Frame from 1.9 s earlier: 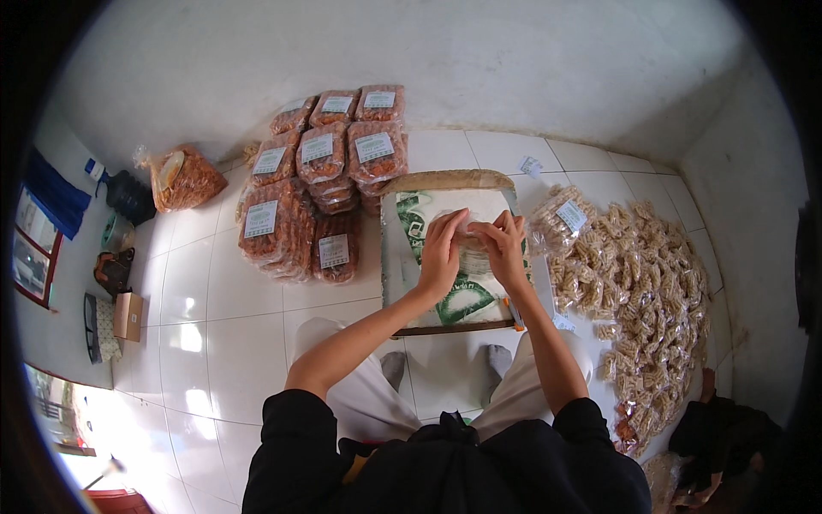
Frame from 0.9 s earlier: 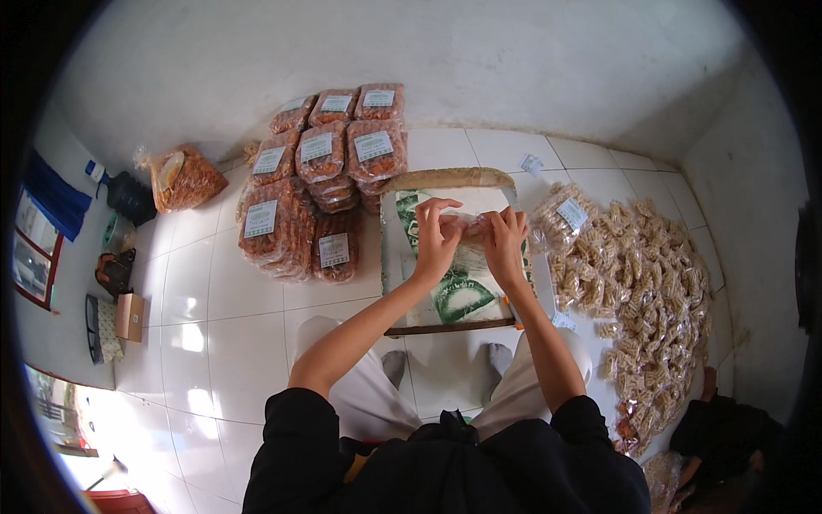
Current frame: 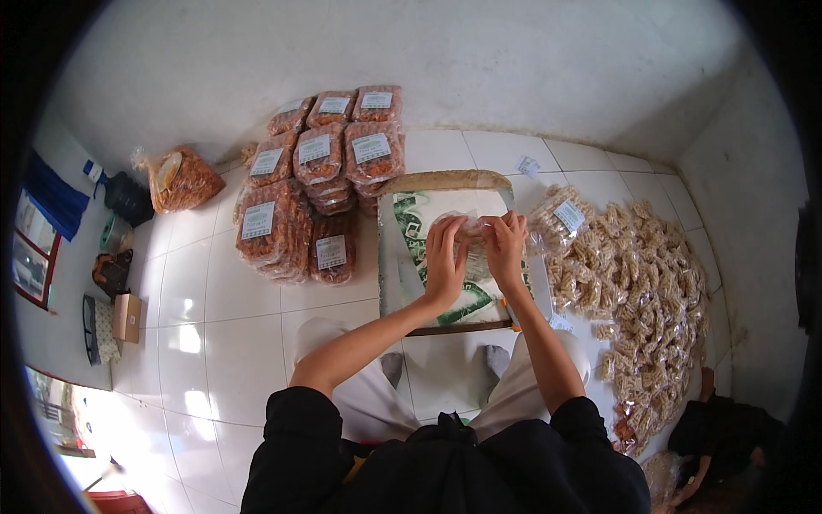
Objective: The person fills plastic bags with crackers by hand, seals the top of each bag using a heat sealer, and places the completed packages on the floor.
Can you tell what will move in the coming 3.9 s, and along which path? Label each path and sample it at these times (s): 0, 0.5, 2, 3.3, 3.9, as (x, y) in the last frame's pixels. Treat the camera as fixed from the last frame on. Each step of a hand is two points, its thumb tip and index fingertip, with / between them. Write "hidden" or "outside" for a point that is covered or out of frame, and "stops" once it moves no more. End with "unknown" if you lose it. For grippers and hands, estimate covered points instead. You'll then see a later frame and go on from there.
clear plastic bag of pale crackers: (474, 248) (476, 251) (488, 257) (483, 256) (474, 255)
left hand: (465, 241)/(462, 217) (469, 235)/(467, 230) (484, 227)/(477, 236) (480, 224)/(471, 234) (469, 234)/(465, 215)
right hand: (484, 227)/(481, 222) (488, 231)/(490, 222) (498, 218)/(506, 218) (498, 243)/(495, 232) (495, 247)/(494, 238)

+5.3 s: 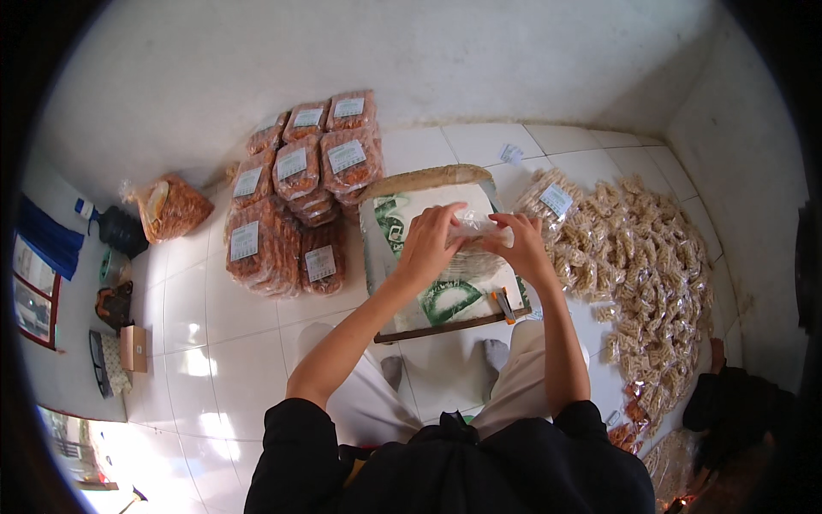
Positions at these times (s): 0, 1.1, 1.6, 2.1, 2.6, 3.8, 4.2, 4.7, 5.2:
left hand: (463, 239)/(463, 211) (474, 239)/(475, 207) (469, 221)/(477, 207) (464, 219)/(464, 211) (470, 228)/(465, 219) (467, 224)/(461, 220) (465, 225)/(458, 214) (454, 255)/(415, 232) (455, 238)/(446, 222)
right hand: (487, 243)/(493, 220) (489, 234)/(487, 226) (489, 209)/(491, 205) (479, 220)/(492, 192) (488, 221)/(485, 218) (484, 222)/(484, 220) (478, 221)/(478, 217) (493, 234)/(497, 230) (466, 234)/(476, 208)

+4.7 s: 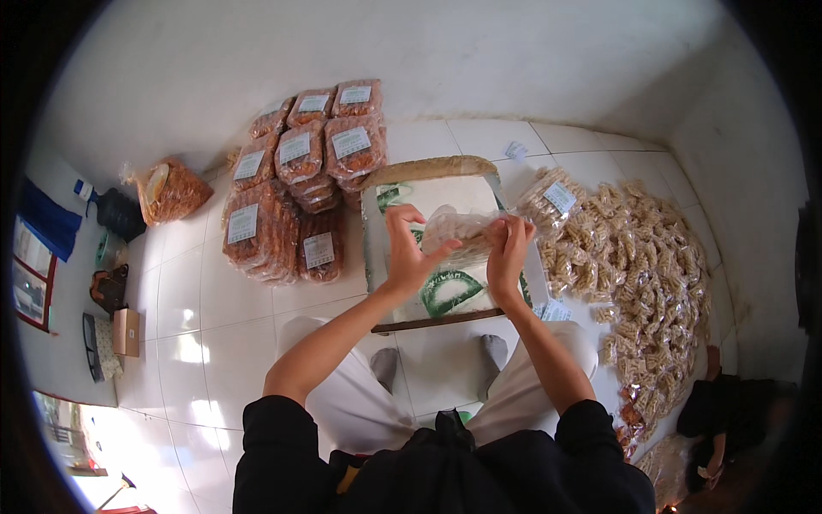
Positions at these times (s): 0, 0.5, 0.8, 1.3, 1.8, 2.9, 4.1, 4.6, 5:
clear plastic bag of pale crackers: (462, 240) (469, 241) (467, 242) (455, 241) (457, 229) (447, 233) (455, 236) (459, 234) (464, 226)
left hand: (458, 243)/(420, 218) (460, 226)/(452, 209) (455, 229)/(438, 209) (451, 216)/(444, 203) (455, 250)/(438, 211) (421, 206)/(423, 208) (448, 216)/(444, 192) (450, 211)/(440, 188) (446, 199)/(435, 182)
right hand: (498, 224)/(502, 221) (471, 223)/(482, 197) (468, 226)/(468, 215) (462, 222)/(466, 214) (460, 216)/(465, 211) (458, 228)/(447, 214) (453, 208)/(454, 205) (457, 205)/(472, 183) (470, 210)/(496, 185)

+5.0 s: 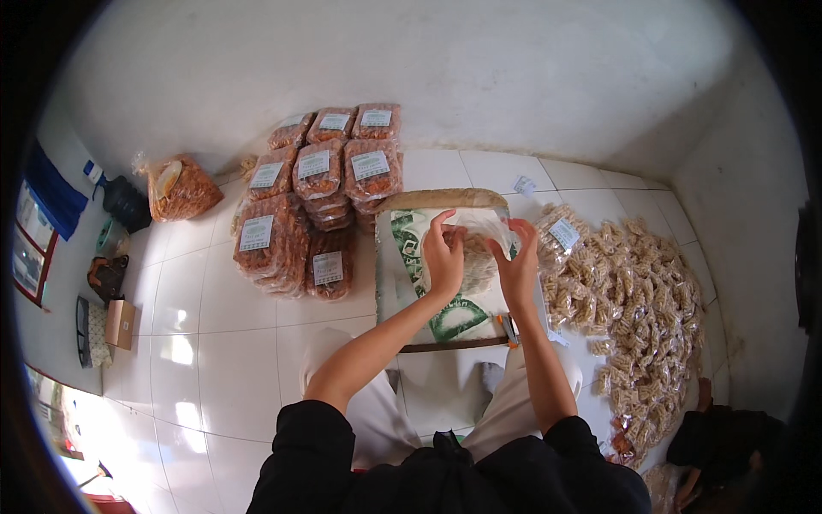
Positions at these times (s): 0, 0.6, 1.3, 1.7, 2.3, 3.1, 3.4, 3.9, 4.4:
left hand: (463, 229)/(453, 213) (465, 234)/(468, 227) (474, 235)/(472, 235) (477, 237)/(469, 236) (468, 235)/(466, 234) (463, 232)/(462, 229) (467, 233)/(456, 223) (459, 222)/(454, 220) (464, 230)/(459, 230)
right hand: (485, 242)/(510, 220) (494, 233)/(494, 228) (495, 226)/(490, 226) (496, 231)/(494, 229) (489, 229)/(495, 224) (476, 242)/(473, 233) (485, 242)/(483, 230) (480, 230)/(480, 224) (481, 238)/(482, 238)

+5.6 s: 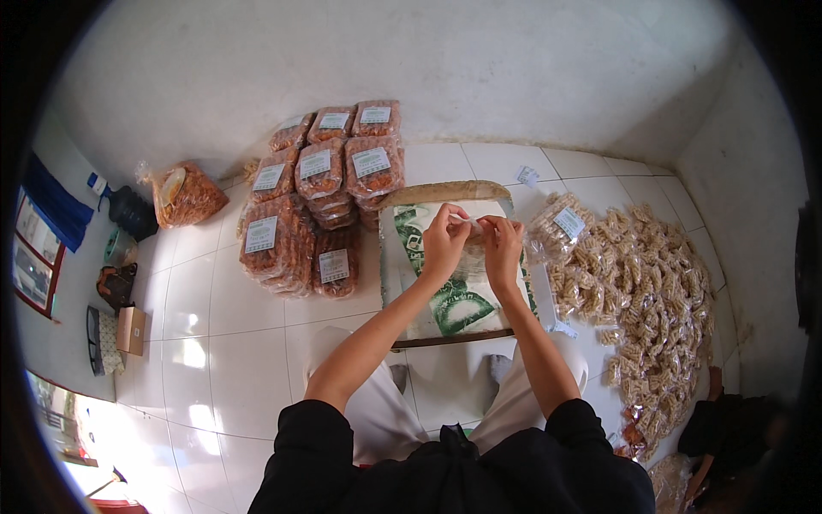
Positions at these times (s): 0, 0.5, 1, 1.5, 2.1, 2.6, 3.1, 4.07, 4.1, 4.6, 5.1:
left hand: (468, 223)/(462, 216) (465, 222)/(459, 219) (477, 235)/(480, 230) (462, 209)/(466, 203) (470, 230)/(469, 214) (474, 230)/(469, 209) (477, 226)/(470, 212) (469, 224)/(468, 216) (470, 224)/(469, 217) (474, 217)/(468, 218) (473, 219)/(457, 220)
right hand: (485, 226)/(486, 219) (486, 224)/(488, 213) (497, 241)/(493, 235) (488, 210)/(487, 197) (486, 221)/(485, 216) (487, 217)/(488, 213) (484, 215)/(485, 217) (492, 224)/(491, 225) (492, 224)/(491, 225) (488, 226)/(487, 223) (485, 232)/(482, 226)

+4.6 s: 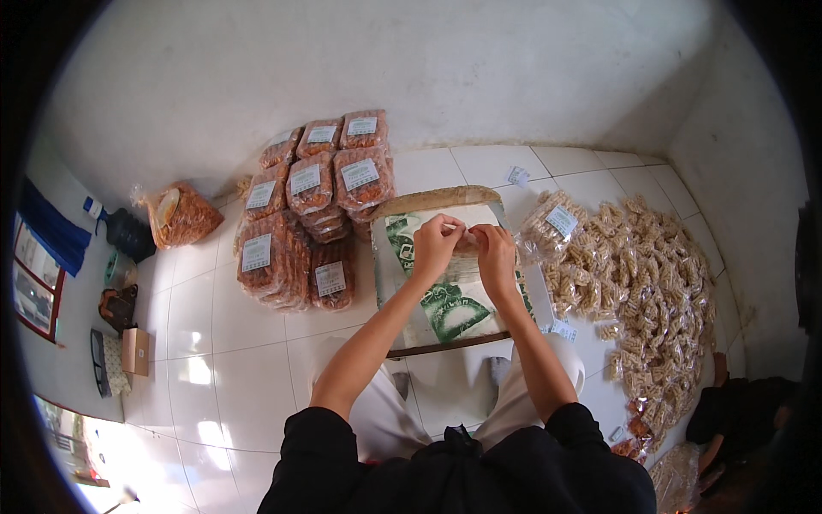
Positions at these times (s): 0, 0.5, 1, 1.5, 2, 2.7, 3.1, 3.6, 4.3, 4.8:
left hand: (463, 225)/(457, 226) (462, 227)/(447, 229) (449, 229)/(436, 216) (452, 241)/(455, 232) (450, 237)/(456, 229) (451, 237)/(456, 227) (450, 235)/(453, 232) (456, 234)/(455, 233) (471, 234)/(460, 232) (464, 232)/(454, 232)
right hand: (477, 233)/(476, 229) (474, 239)/(472, 234) (473, 240)/(474, 238) (476, 238)/(475, 230) (476, 236)/(474, 225) (472, 236)/(469, 223) (475, 239)/(470, 230) (481, 235)/(482, 229) (488, 224)/(489, 218) (480, 236)/(484, 227)

